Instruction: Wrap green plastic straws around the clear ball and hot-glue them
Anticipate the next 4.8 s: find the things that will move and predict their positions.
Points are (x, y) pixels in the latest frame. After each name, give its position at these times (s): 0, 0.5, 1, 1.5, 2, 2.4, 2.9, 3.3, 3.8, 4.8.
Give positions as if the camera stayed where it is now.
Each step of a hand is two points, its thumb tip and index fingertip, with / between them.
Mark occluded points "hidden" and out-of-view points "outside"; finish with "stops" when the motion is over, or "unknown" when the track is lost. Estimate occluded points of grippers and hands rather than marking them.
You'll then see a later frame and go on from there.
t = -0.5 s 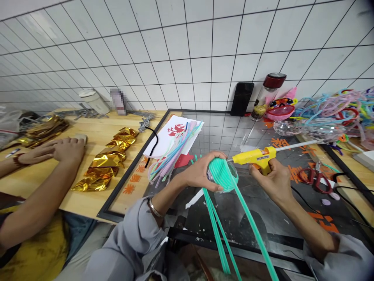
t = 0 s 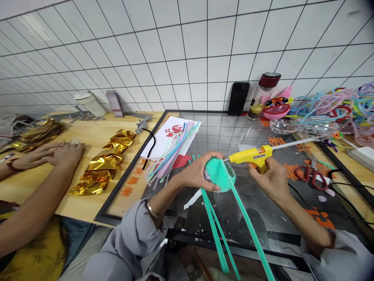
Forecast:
yellow hot glue gun: (254, 156) (255, 156) (255, 156) (255, 156) (253, 154) (258, 151) (264, 153) stops
right hand: (250, 164)/(260, 169) (251, 163)/(266, 172) (252, 164)/(266, 172) (253, 164)/(265, 172) (249, 164)/(253, 166) (257, 158)/(262, 158) (253, 155)/(251, 156) (226, 189)/(228, 180) (229, 191)/(228, 180) (236, 175)/(224, 173)

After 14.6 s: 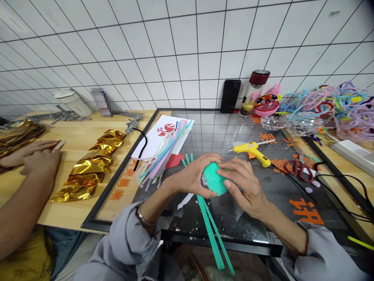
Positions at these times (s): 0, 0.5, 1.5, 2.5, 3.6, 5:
right hand: (226, 182)/(216, 174) (225, 183)/(218, 174) (224, 186)/(215, 175) (225, 186)/(215, 175) (224, 184)/(217, 174) (232, 175)/(228, 157)

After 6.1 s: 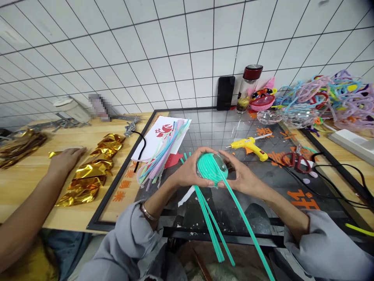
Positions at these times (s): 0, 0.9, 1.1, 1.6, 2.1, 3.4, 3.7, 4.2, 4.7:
left hand: (216, 188)/(214, 153) (213, 196)/(217, 156) (214, 196)/(218, 156) (213, 198)/(216, 157) (212, 196)/(217, 163) (210, 180)/(212, 152) (208, 180)/(212, 153) (212, 193)/(216, 157) (212, 193)/(218, 160)
right hand: (217, 183)/(218, 151) (217, 191)/(216, 160) (218, 190)/(217, 162) (217, 189)/(216, 161) (217, 188)/(216, 159) (209, 189)/(201, 180) (206, 194)/(195, 194) (223, 167)/(212, 155) (224, 166)/(209, 162)

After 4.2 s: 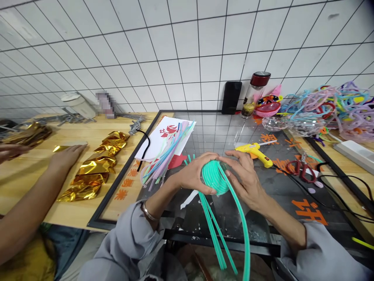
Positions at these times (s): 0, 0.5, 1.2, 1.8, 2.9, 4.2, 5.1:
clear ball wrapped in green straws: (216, 177) (216, 178) (215, 177) (213, 174) (210, 169) (213, 177) (213, 177)
yellow hot glue gun: (254, 150) (254, 150) (254, 150) (249, 150) (241, 151) (244, 150) (245, 150)
left hand: (216, 197)/(221, 161) (216, 197)/(223, 164) (214, 196)/(221, 164) (210, 191)/(217, 160) (204, 179)/(212, 154) (207, 192)/(217, 160) (206, 192)/(216, 161)
right hand: (228, 171)/(218, 159) (230, 170)/(214, 165) (237, 162)/(229, 153) (248, 154)/(258, 153) (241, 158)/(247, 154) (245, 158)/(250, 152) (246, 158)/(250, 152)

